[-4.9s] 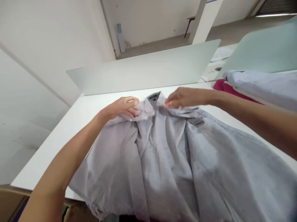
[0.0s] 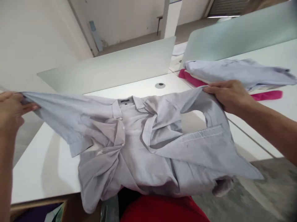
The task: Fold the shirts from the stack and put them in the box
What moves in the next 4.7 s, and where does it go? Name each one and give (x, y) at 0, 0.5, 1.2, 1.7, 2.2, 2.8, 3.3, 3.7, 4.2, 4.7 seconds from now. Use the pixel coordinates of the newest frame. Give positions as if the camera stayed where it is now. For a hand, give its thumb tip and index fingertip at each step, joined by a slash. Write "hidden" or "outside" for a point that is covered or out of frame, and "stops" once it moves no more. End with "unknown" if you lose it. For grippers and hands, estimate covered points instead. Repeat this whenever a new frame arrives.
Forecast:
light gray button-up shirt: (142, 151) (144, 145) (141, 146) (138, 139) (138, 130) (137, 132) (138, 131) (137, 130) (138, 134) (125, 150)
right hand: (202, 91)/(204, 92) (216, 58)/(214, 61) (159, 96)/(159, 92) (157, 92)/(157, 92) (152, 83)/(153, 82) (147, 87)/(146, 84) (139, 94)/(140, 90) (141, 95)/(141, 90) (142, 111)/(138, 107) (132, 128)/(130, 124)

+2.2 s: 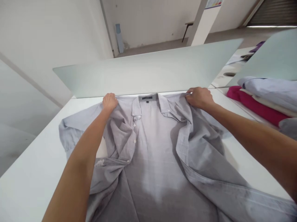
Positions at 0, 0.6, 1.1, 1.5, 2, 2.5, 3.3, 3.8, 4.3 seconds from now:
light gray button-up shirt: (155, 157) (155, 161) (155, 157) (157, 160) (161, 173) outside (163, 187) (157, 168) (157, 166)
left hand: (115, 99)/(116, 99) (117, 106)/(117, 102) (126, 110)/(123, 104) (115, 115)/(114, 108) (89, 169)/(91, 163) outside (96, 221)/outside outside outside
right hand: (187, 96)/(186, 95) (178, 101)/(177, 97) (164, 108)/(164, 102) (169, 112)/(168, 104) (172, 139)/(165, 129) (159, 173)/(153, 159) (154, 130)/(152, 127) (135, 108)/(135, 107) (137, 109)/(137, 106)

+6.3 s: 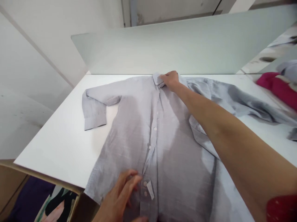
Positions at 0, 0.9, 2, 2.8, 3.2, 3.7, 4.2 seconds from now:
light gray button-up shirt: (167, 133) (166, 133) (175, 140) (167, 135) (168, 135) (172, 134) (168, 131)
left hand: (139, 212)/(141, 181) (151, 187)/(154, 185) (152, 204)/(167, 214) (151, 200)/(165, 208) (142, 200)/(157, 212) (162, 203)/(174, 205) (135, 180)/(137, 155)

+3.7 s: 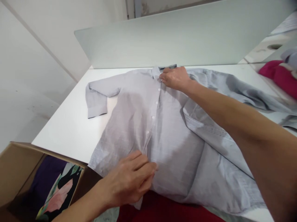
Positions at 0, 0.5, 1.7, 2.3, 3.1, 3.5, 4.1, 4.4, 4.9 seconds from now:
left hand: (148, 170)/(158, 170) (130, 158)/(132, 137) (151, 173)/(147, 164) (140, 169)/(145, 167) (141, 165)/(146, 166) (150, 171)/(154, 173) (136, 162)/(136, 155) (104, 142)/(100, 139) (97, 142)/(99, 141)
right hand: (162, 79)/(160, 81) (164, 78)/(162, 79) (161, 80)/(164, 79) (154, 78)/(157, 73) unknown

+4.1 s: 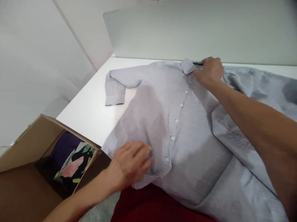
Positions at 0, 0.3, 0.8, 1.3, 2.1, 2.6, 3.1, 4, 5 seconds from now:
light gray button-up shirt: (187, 120) (188, 123) (189, 129) (188, 131) (188, 145) (192, 137) (185, 139) (192, 145) (189, 144)
left hand: (149, 156)/(150, 149) (117, 130)/(114, 127) (111, 129)/(112, 128) (111, 127)/(111, 125) (129, 177)/(123, 179) (143, 179)/(147, 171) (141, 199)/(145, 184) (144, 202)/(145, 193) (149, 201)/(148, 203)

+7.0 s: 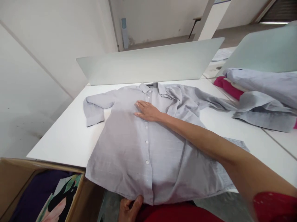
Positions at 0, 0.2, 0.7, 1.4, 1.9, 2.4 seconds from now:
light gray button-up shirt: (155, 129) (154, 129) (155, 128) (157, 125) (150, 131) (150, 135)
left hand: (140, 196)/(140, 205) (143, 196)/(145, 204) (142, 192)/(146, 203) (132, 123)/(134, 124) (132, 87)/(133, 87) (138, 89)/(137, 86)

